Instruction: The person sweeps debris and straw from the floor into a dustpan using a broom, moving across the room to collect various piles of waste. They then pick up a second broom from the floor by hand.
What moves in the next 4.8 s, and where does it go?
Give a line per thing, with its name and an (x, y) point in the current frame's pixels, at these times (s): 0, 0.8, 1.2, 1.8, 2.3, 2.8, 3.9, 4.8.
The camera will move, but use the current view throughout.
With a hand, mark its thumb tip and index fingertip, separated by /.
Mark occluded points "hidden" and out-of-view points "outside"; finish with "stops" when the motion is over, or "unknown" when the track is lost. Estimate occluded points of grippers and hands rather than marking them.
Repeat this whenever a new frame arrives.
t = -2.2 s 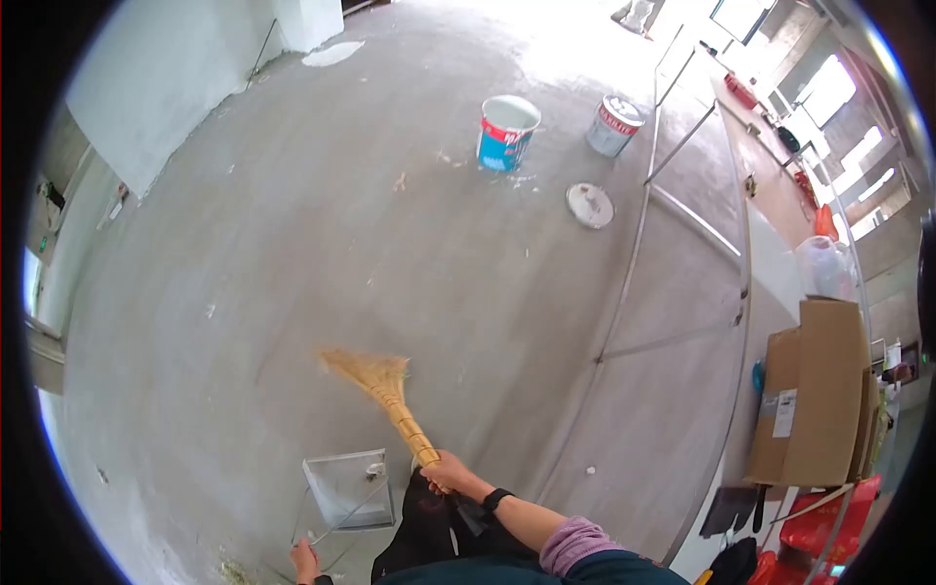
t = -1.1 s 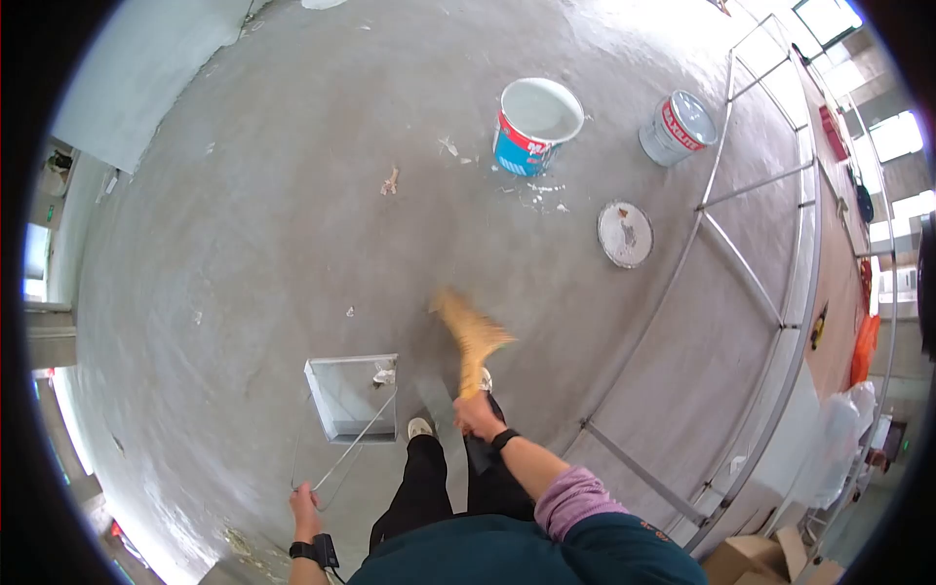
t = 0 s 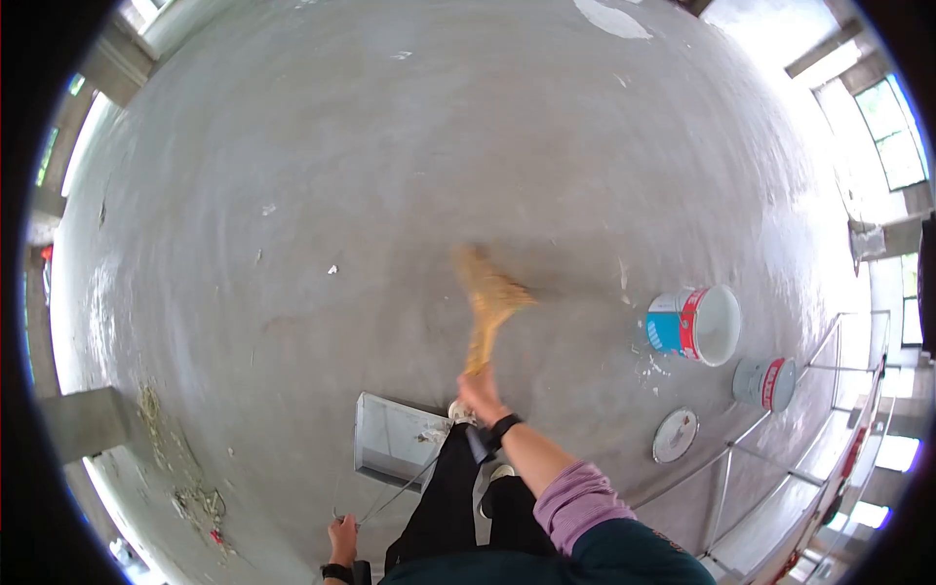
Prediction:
straw hand broom: (488, 310) (379, 298) (263, 260) (182, 352) (185, 253) (136, 351) (115, 392) (111, 428)
metal dustpan with wire handle: (398, 442) (323, 427) (285, 438) (265, 435) (232, 432) (214, 424) (173, 436) (172, 447)
small tan scrap: (563, 276) (563, 276) (563, 276) (563, 276) (563, 276) (127, 383) (208, 458) (208, 458)
left hand: (350, 518)/(355, 528) (318, 521)/(328, 527) (305, 522)/(317, 526) (283, 504)/(291, 508) (258, 494)/(266, 495) (229, 499)/(233, 499) (187, 477)/(190, 476) (172, 472)/(174, 468)
right hand: (466, 372)/(474, 369) (378, 342)/(384, 346) (290, 291)/(299, 295) (193, 346)/(199, 350) (193, 266)/(198, 266) (144, 336)/(149, 337) (116, 374)/(118, 371) (106, 406)/(108, 404)

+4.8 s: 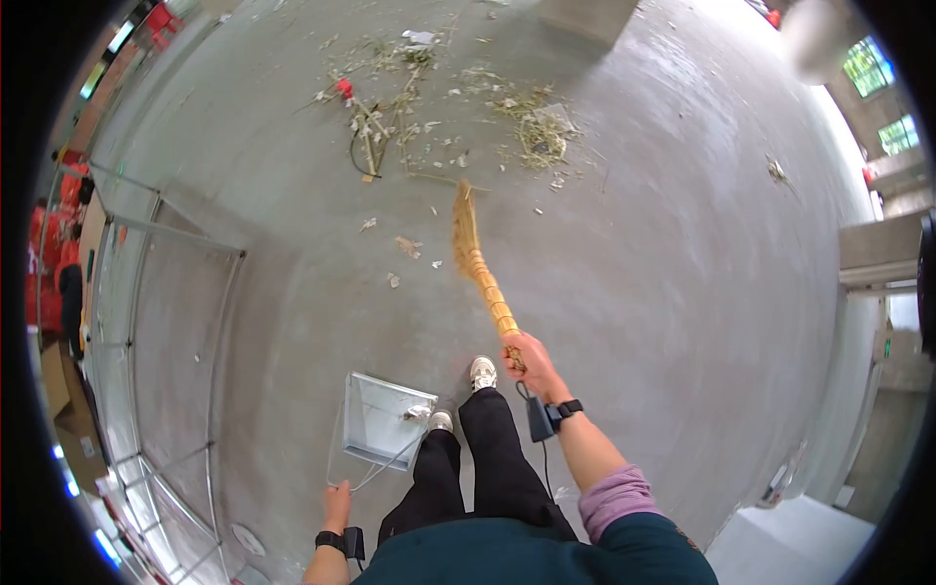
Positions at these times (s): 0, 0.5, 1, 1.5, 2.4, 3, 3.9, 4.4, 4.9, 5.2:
straw hand broom: (481, 273) (431, 346) (348, 449) (357, 391) (365, 234) (388, 205) (323, 192) (430, 120) (599, 155) (547, 130)
metal dustpan with wire handle: (386, 421) (385, 454) (411, 510) (405, 494) (354, 392) (356, 301) (328, 316) (320, 287) (355, 206) (405, 168)
left hand: (345, 484)/(348, 494) (383, 536)/(392, 545) (425, 566)/(436, 572) (423, 556)/(434, 561) (354, 479)/(364, 487) (316, 401)/(324, 413) (302, 387)/(309, 396) (282, 341)/(286, 352) (294, 255)/(288, 265) (323, 206)/(316, 217)
right hand: (509, 339)/(509, 340) (476, 400)/(481, 399) (389, 473)/(394, 477) (377, 366)/(380, 369) (398, 205)/(394, 216) (421, 194)/(420, 206) (345, 179)/(343, 186) (445, 177)/(443, 188) (568, 185)/(570, 189) (507, 150)/(506, 154)

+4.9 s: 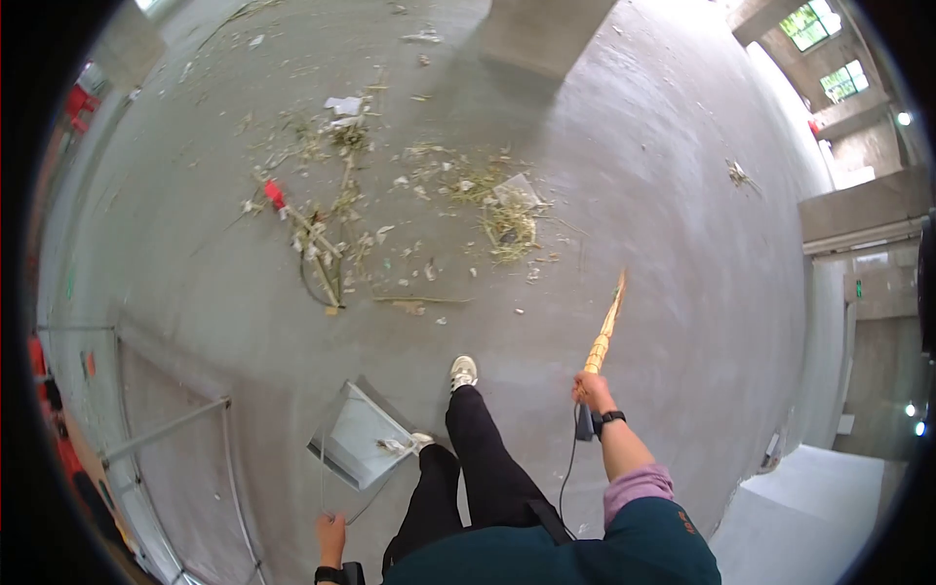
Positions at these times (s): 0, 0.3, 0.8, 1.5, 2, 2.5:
straw hand broom: (604, 333) (542, 297) (599, 257) (605, 292) (519, 232) (607, 220)
metal dustpan with wire handle: (361, 436) (395, 375) (406, 318) (402, 324) (403, 320) (399, 309)
pile of straw debris: (507, 221) (507, 221) (507, 221) (507, 221) (460, 182) (350, 178)
square whitish sheet: (518, 193) (518, 193) (518, 193) (518, 193) (524, 183) (332, 211)
left hand: (340, 517)/(336, 522) (344, 472)/(340, 480) (347, 402)/(344, 417) (321, 398)/(325, 411) (336, 392)/(338, 404) (343, 399)/(349, 412)
right hand: (575, 375)/(577, 379) (505, 341)/(505, 345) (605, 356)/(596, 355) (580, 309)/(580, 316) (543, 297)/(543, 305) (597, 234)/(595, 242)

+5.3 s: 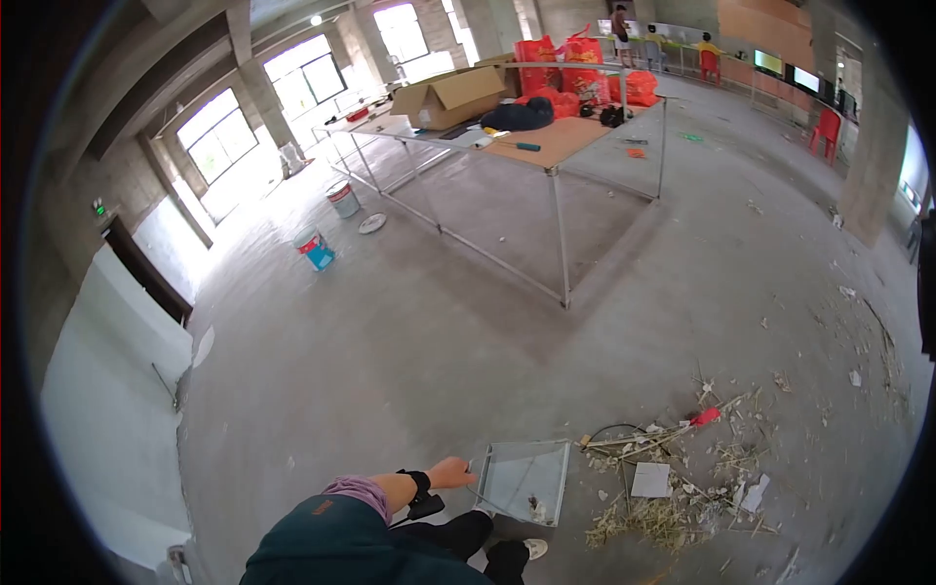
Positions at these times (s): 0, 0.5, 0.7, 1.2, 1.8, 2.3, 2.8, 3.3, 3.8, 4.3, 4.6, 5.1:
straw hand broom: hidden (616, 518) (591, 529) (491, 529) (693, 543) outside outside outside outside outside outside outside
metal dustpan with wire handle: hidden (471, 496) (448, 504) (408, 529) (528, 515) (628, 501) (638, 518) (639, 526) (635, 538) (634, 547) (631, 542) (628, 554)
pile of straw debris: (651, 515) (651, 515) (651, 515) (651, 515) (651, 515) (651, 515) (651, 515) (699, 525) (693, 542) stops

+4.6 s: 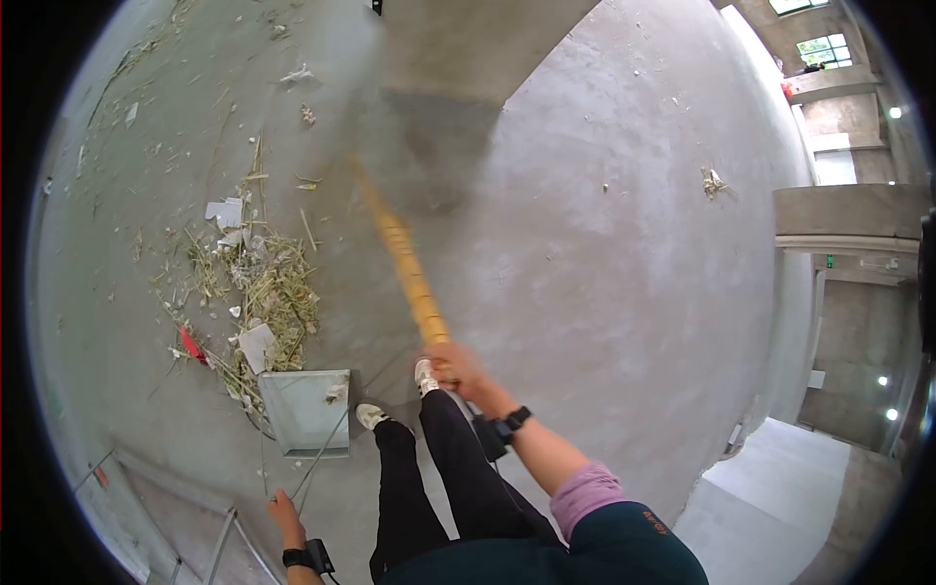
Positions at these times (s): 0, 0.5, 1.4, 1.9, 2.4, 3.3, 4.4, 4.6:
straw hand broom: (405, 263) (536, 264) (579, 450) (598, 426) (678, 393) (728, 217) (717, 267) (717, 186)
metal dustpan with wire handle: (307, 411) (317, 409) (329, 423) (441, 390) (492, 325) (554, 244) (602, 191) (608, 186)
left hand: (277, 490)/(287, 502) (288, 493)/(299, 506) (278, 472)/(276, 470) (351, 441)/(345, 434) (379, 364)/(376, 385) (507, 257)/(497, 258) (575, 179)/(570, 176) (585, 174)/(581, 186)
right hand: (431, 349)/(436, 356) (500, 301)/(502, 306) (544, 479)/(540, 482) (581, 428)/(573, 436) (657, 416)/(652, 420) (718, 253)/(715, 256) (701, 256)/(704, 264) (709, 184)/(708, 189)

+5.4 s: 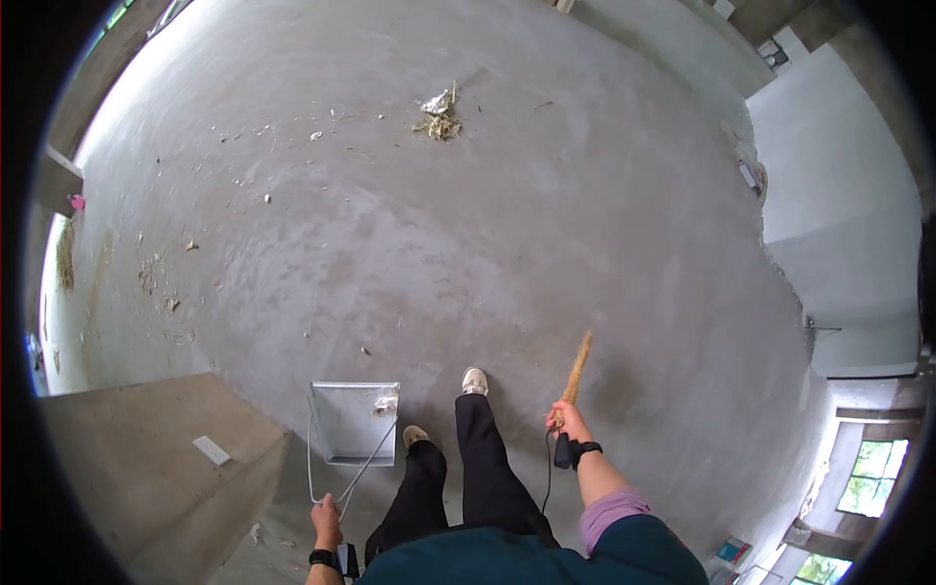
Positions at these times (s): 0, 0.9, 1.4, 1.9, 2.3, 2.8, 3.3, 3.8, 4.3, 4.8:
straw hand broom: (575, 380) (595, 290) (596, 287) (465, 258) (403, 325) (320, 318) (315, 301) (503, 249) (424, 161) (527, 114)
metal dustpan with wire handle: (355, 421) (438, 354) (423, 361) (387, 378) (359, 399) (339, 420) (334, 412) (333, 373) (347, 295) (364, 205)
left hand: (326, 494)/(335, 506) (364, 430)/(367, 443) (366, 452)/(371, 466) (349, 465)/(355, 475) (340, 475)/(347, 482) (338, 491)/(345, 501) (318, 476)/(326, 486) (305, 435)/(312, 447) (307, 374)/(300, 355) (309, 248)/(312, 261)
right hand: (555, 402)/(553, 411) (592, 353)/(594, 356) (564, 321)/(568, 325) (491, 310)/(495, 314) (396, 364)/(400, 368) (345, 363)/(349, 367) (358, 352)/(362, 354) (490, 279)/(491, 284) (458, 199)/(459, 203) (521, 134)/(526, 138)

